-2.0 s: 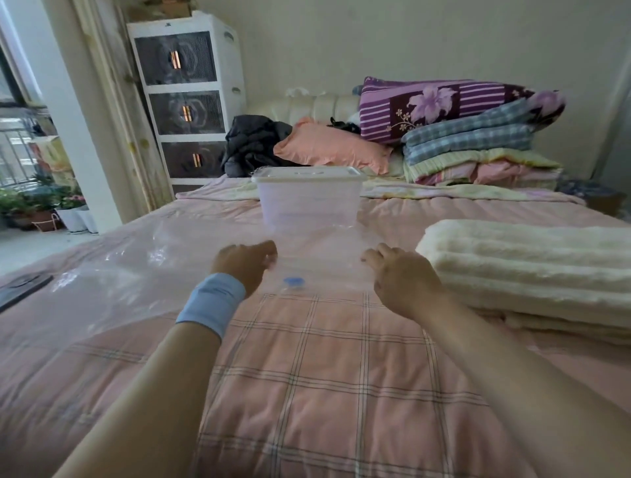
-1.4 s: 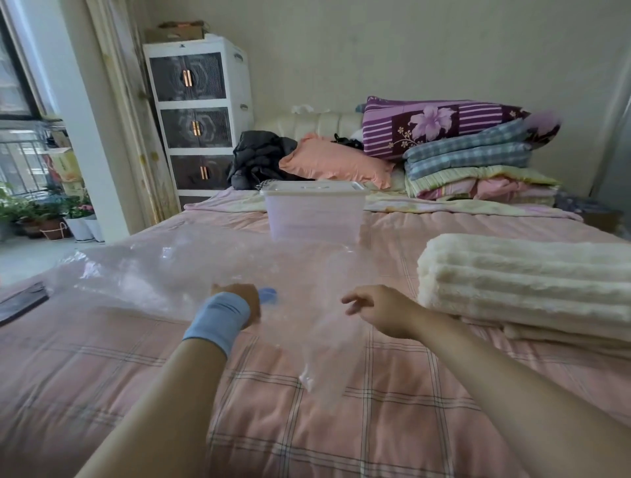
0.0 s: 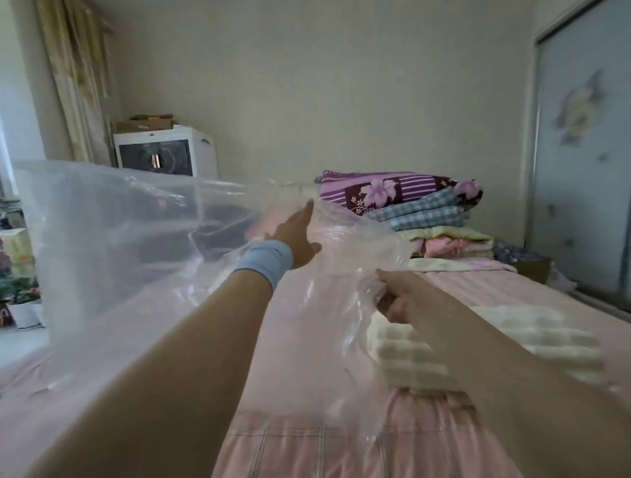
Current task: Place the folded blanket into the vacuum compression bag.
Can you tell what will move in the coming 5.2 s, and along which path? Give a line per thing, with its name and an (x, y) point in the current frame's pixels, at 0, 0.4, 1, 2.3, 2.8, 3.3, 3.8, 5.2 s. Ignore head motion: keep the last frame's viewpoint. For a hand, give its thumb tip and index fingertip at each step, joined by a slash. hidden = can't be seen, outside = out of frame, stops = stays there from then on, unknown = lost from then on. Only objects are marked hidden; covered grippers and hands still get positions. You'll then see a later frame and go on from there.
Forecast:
clear vacuum bag with blue valve: (202, 291) (207, 326) (210, 359) (258, 389) (258, 389) (258, 389) (258, 389) (147, 395)
folded cream blanket: (488, 347) (488, 347) (488, 347) (488, 347) (488, 347) (478, 348) (426, 355) (425, 355)
left hand: (318, 242)/(308, 198) (294, 304)/(291, 285) (291, 412)/(281, 384) (319, 388)/(307, 363) (419, 357)/(406, 327) (394, 343)/(389, 317) (351, 351)/(351, 331) (255, 393)/(258, 395)
right hand: (370, 273)/(362, 274) (387, 254)/(405, 271) (315, 434)/(324, 409) (336, 376)/(329, 365) (448, 397)/(419, 341) (417, 382)/(411, 319) (362, 384)/(365, 338) (293, 402)/(277, 393)

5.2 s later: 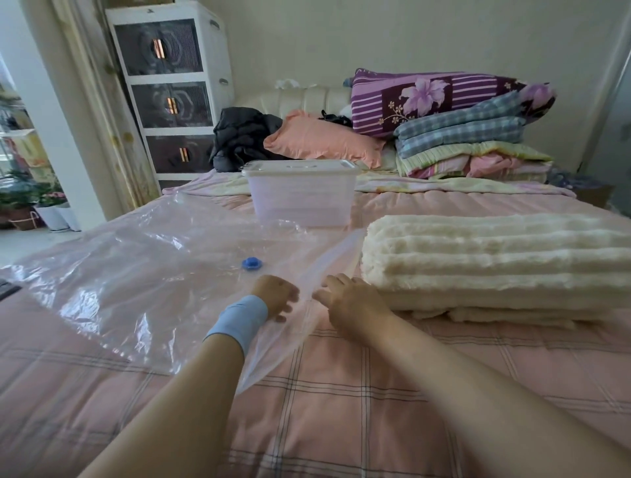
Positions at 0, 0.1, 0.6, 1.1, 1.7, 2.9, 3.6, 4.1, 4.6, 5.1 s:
clear vacuum bag with blue valve: (177, 281) (177, 280) (182, 277) (227, 274) (236, 271) (236, 276) (234, 280) (199, 273) (212, 282) (235, 274)
folded cream blanket: (498, 266) (498, 266) (498, 266) (493, 263) (496, 221) (410, 272) (414, 271) (378, 254) (345, 272) (335, 270)
left hand: (293, 293)/(295, 295) (282, 284)/(290, 280) (299, 263)/(319, 245) (329, 258)/(344, 235) (344, 251)/(358, 225) (383, 254)/(368, 227) (396, 299)/(369, 266) (350, 284)/(352, 234) (344, 232)/(350, 240) (378, 240)/(365, 219)
right hand: (336, 304)/(317, 295) (330, 319)/(316, 313) (377, 278)/(365, 265) (406, 309)/(403, 240) (440, 217)/(462, 160) (390, 257)/(386, 237) (441, 272)/(419, 245) (385, 262)/(390, 229) (407, 235)/(393, 232) (403, 247)/(391, 271)

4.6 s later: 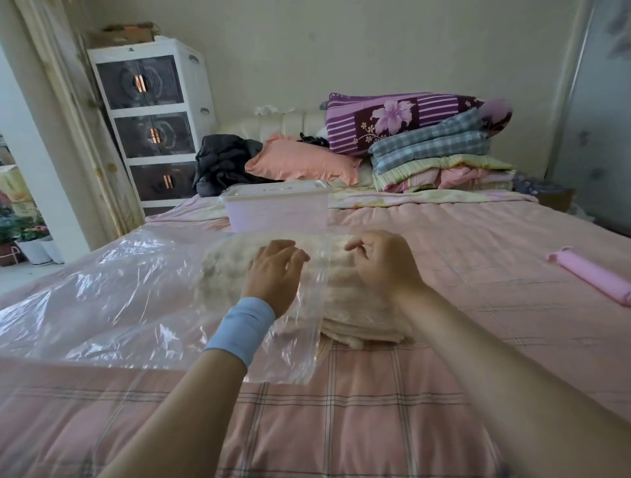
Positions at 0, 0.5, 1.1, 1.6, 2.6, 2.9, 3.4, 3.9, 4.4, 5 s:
clear vacuum bag with blue valve: (168, 306) (193, 300) (192, 287) (186, 291) (181, 293) (228, 277) (285, 273) (412, 243) (395, 244) (397, 245)
folded cream blanket: (306, 288) (302, 286) (276, 264) (269, 274) (263, 279) (344, 281) (400, 290) (500, 292) (463, 280) (463, 270)
left hand: (299, 252)/(309, 258) (337, 256)/(327, 237) (325, 233)/(332, 216) (317, 261)/(312, 236) (321, 298)/(294, 256) (377, 296)/(362, 242) (389, 274)/(357, 260) (482, 265)/(457, 238) (372, 294)/(365, 282) (381, 343)/(386, 306)
right hand: (359, 250)/(347, 248) (361, 261)/(354, 284) (328, 257)/(330, 253) (342, 267)/(356, 240) (341, 263)/(326, 256) (403, 241)/(390, 236) (442, 297)/(442, 237) (555, 290)/(549, 268) (509, 270)/(502, 228) (442, 323)/(425, 279)

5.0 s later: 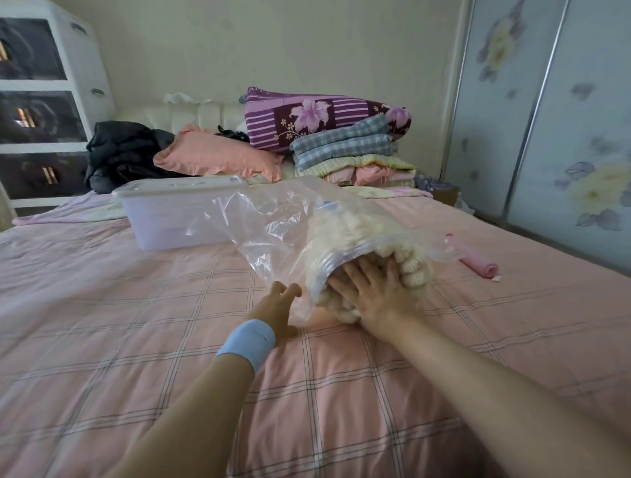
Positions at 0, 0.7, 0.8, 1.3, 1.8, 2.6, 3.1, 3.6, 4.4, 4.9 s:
clear vacuum bag with blue valve: (306, 237) (307, 236) (317, 229) (326, 229) (326, 235) (314, 215) (343, 156) outside outside outside
folded cream blanket: (360, 256) (352, 245) (354, 242) (362, 237) (365, 233) (349, 226) (381, 167) (415, 38) outside outside
left hand: (294, 333)/(298, 297) (310, 304)/(295, 286) (338, 253)/(315, 239) (380, 239)/(396, 229) (361, 267)/(348, 254) (315, 254)/(330, 257) (354, 137)/(362, 147) outside outside outside
right hand: (347, 307)/(330, 268) (359, 288)/(347, 267) (374, 269)/(371, 264) (401, 273)/(406, 244) (385, 271)/(382, 232) (366, 288)/(368, 261) (376, 181)/(382, 175) outside outside outside

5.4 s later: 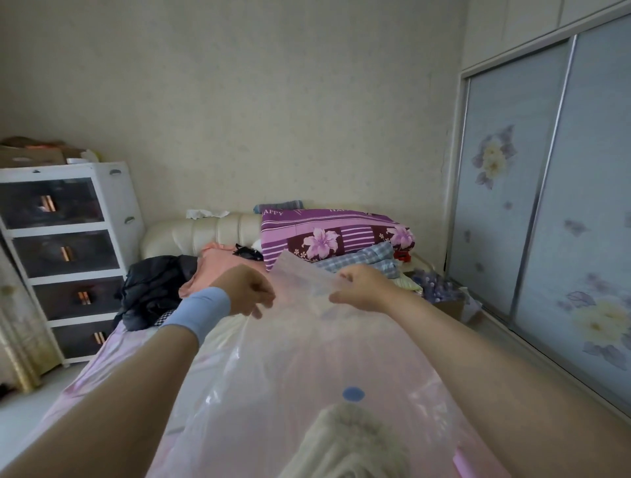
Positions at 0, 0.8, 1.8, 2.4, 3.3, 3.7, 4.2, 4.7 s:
clear vacuum bag with blue valve: (320, 384) (342, 380) (383, 342) (347, 444) outside outside outside outside
folded cream blanket: (347, 445) (318, 448) (366, 382) (367, 435) (348, 475) outside (370, 451) (372, 452)
left hand: (268, 298)/(271, 302) (317, 305)/(313, 305) (339, 282)/(331, 282) outside/(325, 464) outside/(344, 475) outside/(343, 451) (371, 455)/(350, 427) outside
right hand: (331, 298)/(339, 298) (360, 277)/(364, 288) (421, 267)/(417, 271) outside outside outside/(392, 466) (388, 456)/(397, 436) outside

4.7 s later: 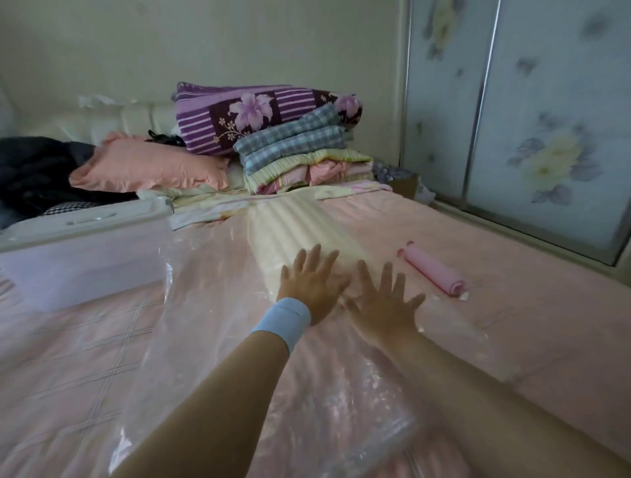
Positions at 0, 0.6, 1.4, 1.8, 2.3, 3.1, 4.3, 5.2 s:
clear vacuum bag with blue valve: (291, 320) (291, 320) (291, 320) (291, 320) (291, 320) (292, 352) stops
small white sealing clip: (463, 296) (460, 298) hidden hidden hidden outside outside outside
left hand: (347, 280)/(337, 250) (438, 293)/(434, 278) (424, 277)/(424, 267) (314, 335)/(313, 346) (149, 442)/(155, 448) outside outside outside
right hand: (346, 293)/(365, 261) (473, 298)/(468, 293) (428, 280)/(427, 273) (304, 347)/(299, 341) outside/(184, 438) outside outside outside

